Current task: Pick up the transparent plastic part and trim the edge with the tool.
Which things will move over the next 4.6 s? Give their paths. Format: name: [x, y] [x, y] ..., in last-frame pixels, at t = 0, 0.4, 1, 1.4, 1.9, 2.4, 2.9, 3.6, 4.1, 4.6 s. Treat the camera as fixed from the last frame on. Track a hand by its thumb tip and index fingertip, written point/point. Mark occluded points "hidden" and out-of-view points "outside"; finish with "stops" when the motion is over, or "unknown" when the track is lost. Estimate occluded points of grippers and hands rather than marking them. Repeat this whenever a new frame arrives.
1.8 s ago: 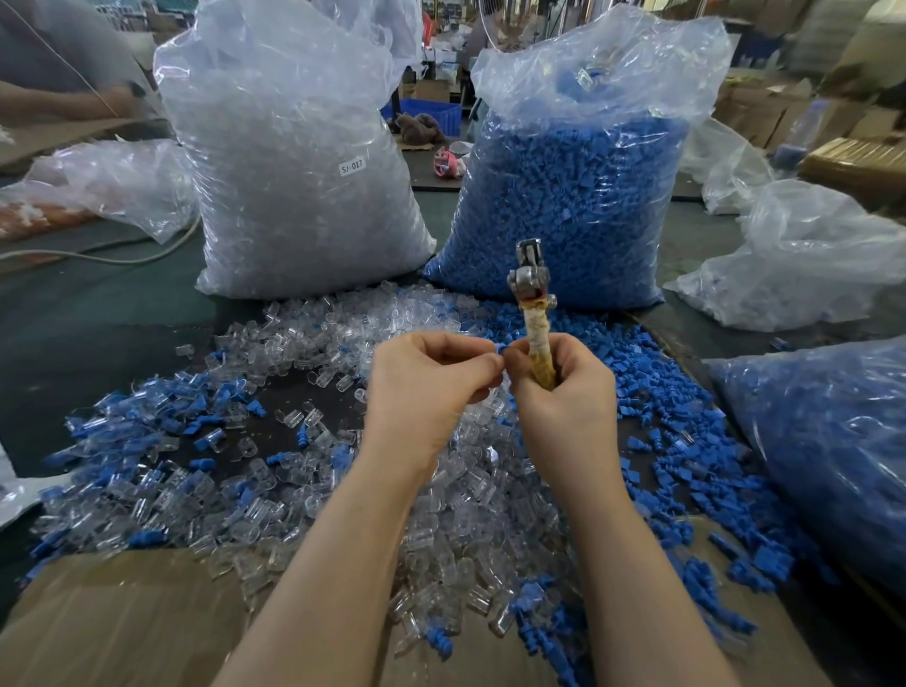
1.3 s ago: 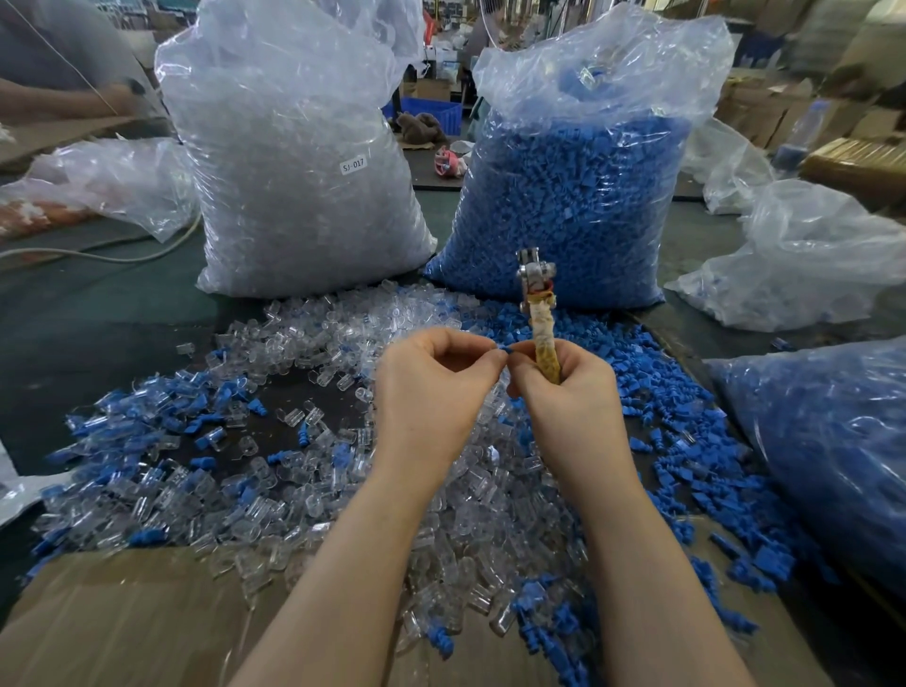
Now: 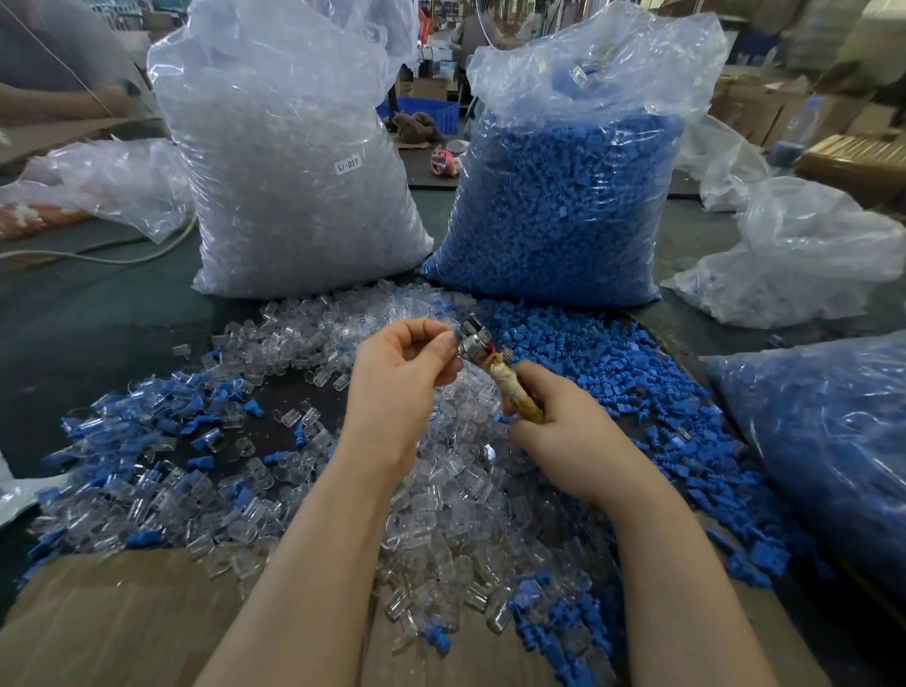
pliers with taped handle: [498, 368] [537, 353] [562, 388] [553, 388] [546, 389] [566, 344] [578, 322] [538, 321] [525, 324] [528, 318]
small transparent plastic part: hidden hidden hidden hidden hidden [456, 367] [475, 358] [478, 356] [483, 355] [494, 354]
right hand: [511, 427]/[512, 412] [538, 398]/[541, 395] [575, 419]/[591, 414] [566, 414]/[578, 411] [563, 420]/[573, 416] [552, 378]/[550, 377] [536, 352]/[553, 367] [506, 354]/[519, 368] [499, 354]/[517, 367] [504, 355]/[510, 365]

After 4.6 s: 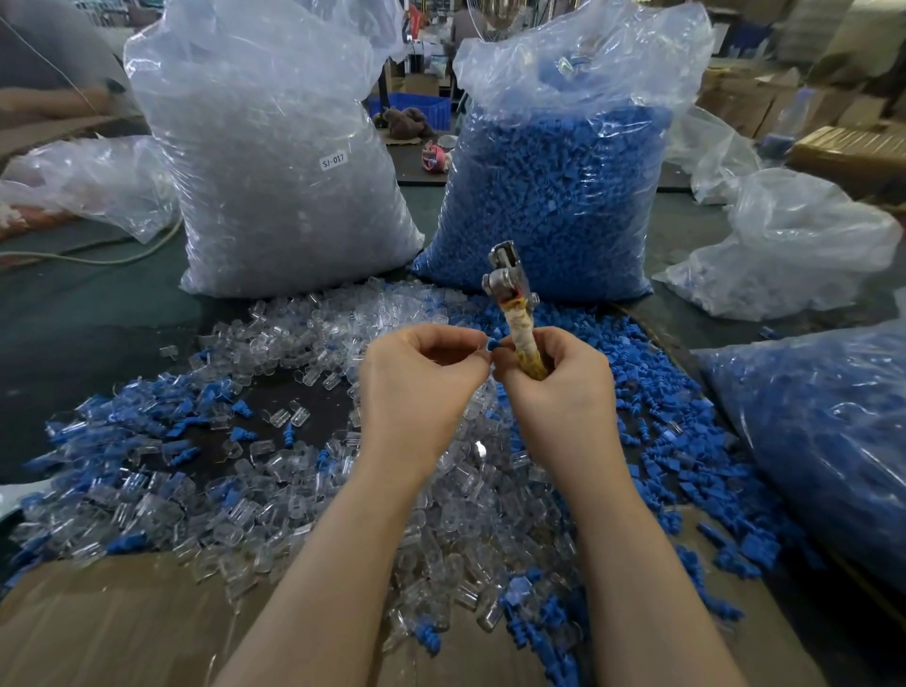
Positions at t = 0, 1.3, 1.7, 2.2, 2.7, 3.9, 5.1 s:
pliers with taped handle: [517, 313] [498, 364] [496, 366] [490, 360] [490, 363] [550, 383] [547, 342]
small transparent plastic part: [483, 350] [456, 335] [453, 334] [453, 334] [453, 333] hidden hidden
small blue plastic insert: [491, 344] [454, 322] [449, 322] [449, 326] [448, 324] hidden hidden
left hand: [485, 354]/[488, 338] [444, 331]/[447, 325] [443, 330]/[444, 325] [443, 332]/[446, 328] [447, 332]/[447, 328] [235, 332]/[247, 320] [433, 357]/[419, 347]
right hand: [493, 351]/[499, 361] [493, 415]/[497, 406] [501, 415]/[498, 411] [487, 414]/[492, 400] [496, 420]/[494, 408] [568, 417]/[585, 410] [525, 367]/[550, 382]

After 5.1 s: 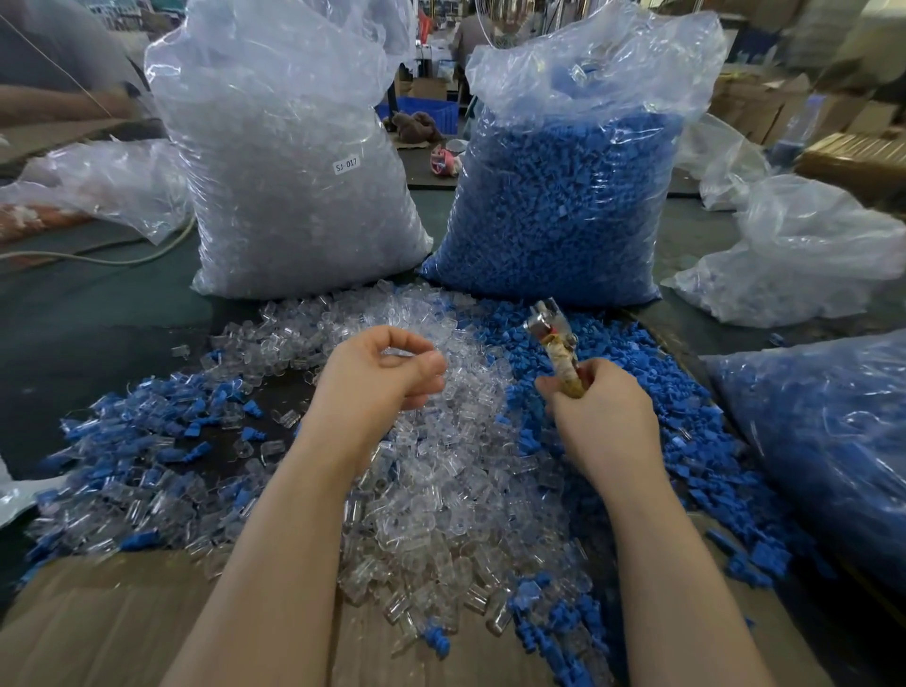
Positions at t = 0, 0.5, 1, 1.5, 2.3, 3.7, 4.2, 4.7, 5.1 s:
pliers with taped handle: [556, 347] [549, 333] [540, 324] [539, 319] [547, 322] [508, 367] [568, 359] [557, 380] [560, 386]
small transparent plastic part: [440, 356] [469, 362] [485, 351] [497, 355] [491, 349] [470, 341] hidden hidden hidden
small blue plastic insert: hidden hidden [500, 356] [504, 349] [493, 342] [468, 333] hidden hidden hidden
left hand: [443, 360]/[429, 350] [471, 371]/[462, 357] [484, 357]/[475, 350] [499, 358]/[501, 351] [487, 346]/[485, 343] [463, 339]/[463, 335] unknown
right hand: [534, 371]/[559, 387] [528, 370]/[524, 361] [507, 357]/[514, 359] [507, 350]/[514, 354] [508, 364]/[508, 359] [512, 415]/[505, 410] [563, 387]/[576, 404] [566, 411]/[582, 412] [564, 418]/[583, 425]

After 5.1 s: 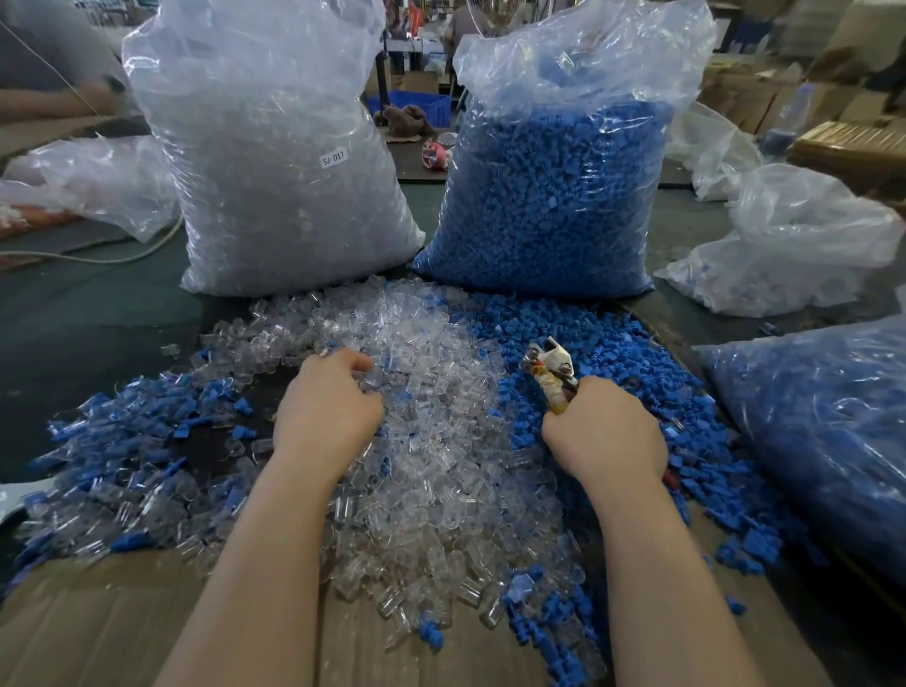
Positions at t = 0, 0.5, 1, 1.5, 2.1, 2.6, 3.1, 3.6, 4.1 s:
pliers with taped handle: [552, 378] [548, 381] [557, 353] [560, 327] [561, 317] [537, 320] [533, 320] [526, 343] [516, 365]
small transparent plastic part: hidden hidden [404, 355] [444, 342] [490, 352] [490, 347] [487, 340] [475, 337] [475, 342]
small blue plastic insert: hidden hidden hidden hidden hidden [497, 340] [497, 336] [475, 329] [474, 334]
left hand: [373, 390]/[372, 362] [372, 391]/[365, 382] [398, 363]/[403, 345] [440, 337]/[442, 349] [489, 360]/[483, 353] [496, 354]/[489, 351] [495, 352]/[489, 347] [473, 339]/[469, 338] [469, 336]/[467, 337]
right hand: [557, 410]/[576, 417] [551, 410]/[571, 419] [538, 380]/[570, 379] [527, 353]/[526, 348] [506, 347]/[524, 348] [500, 339]/[511, 348] [500, 341]/[506, 344] [503, 379]/[501, 370] [500, 405]/[496, 396]

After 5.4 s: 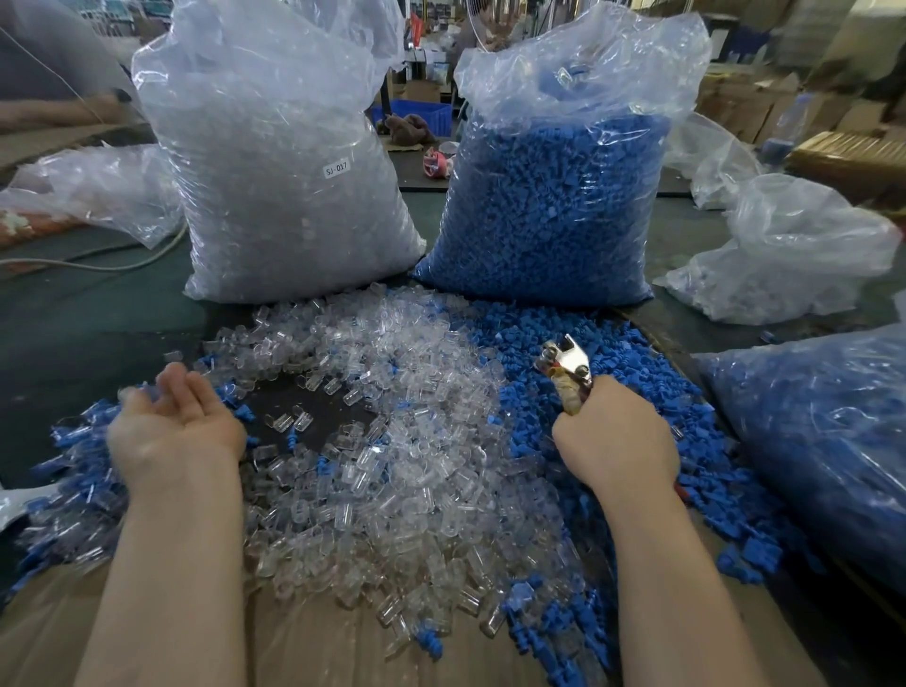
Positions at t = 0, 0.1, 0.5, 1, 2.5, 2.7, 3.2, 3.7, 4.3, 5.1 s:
pliers with taped handle: [566, 377] [563, 379] [552, 392] [546, 393] [537, 375] [540, 384] [548, 339] [538, 334] [529, 333] [512, 367]
small transparent plastic part: hidden hidden hidden [391, 378] [462, 359] [461, 353] [466, 351] [482, 349] [486, 347] [473, 338]
small blue plastic insert: hidden hidden hidden hidden hidden hidden hidden [494, 344] [493, 344] [470, 328]
right hand: [574, 410]/[589, 410] [570, 411]/[589, 406] [563, 421]/[579, 425] [548, 418]/[568, 421] [542, 393]/[558, 396] [550, 411]/[563, 418] [511, 364]/[515, 362] [498, 347]/[512, 355] [499, 357]/[500, 362] [495, 403]/[491, 395]

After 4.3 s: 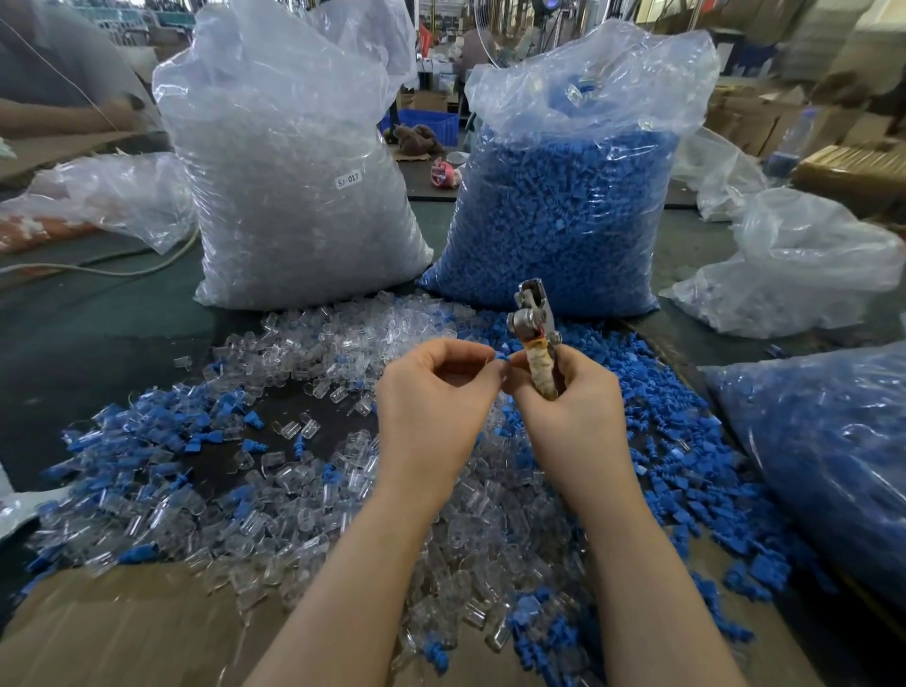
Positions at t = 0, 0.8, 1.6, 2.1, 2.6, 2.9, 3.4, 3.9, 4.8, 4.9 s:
pliers with taped handle: [537, 344] [519, 379] [514, 383] [551, 377] [551, 399] [552, 402] [557, 378] [559, 350] [541, 347] [542, 348]
small blue plastic insert: [501, 356] [478, 339] [479, 345] hidden hidden hidden hidden hidden hidden hidden
small transparent plastic part: hidden hidden hidden hidden hidden [403, 388] [426, 390] [470, 372] [486, 361] [489, 363]
left hand: [501, 364]/[496, 354] [473, 348]/[477, 343] [470, 353]/[473, 349] [222, 383]/[222, 367] [239, 353]/[249, 336] [404, 388]/[400, 392] [429, 397]/[418, 384] [466, 381]/[459, 371] [485, 365]/[481, 360] [490, 367]/[487, 361]
right hand: [507, 368]/[507, 373] [502, 414]/[498, 406] [508, 420]/[503, 417] [547, 402]/[559, 413] [560, 428]/[573, 429] [557, 427]/[577, 429] [561, 407]/[570, 414] [530, 377]/[523, 372] [507, 364]/[520, 376] [505, 364]/[521, 376]

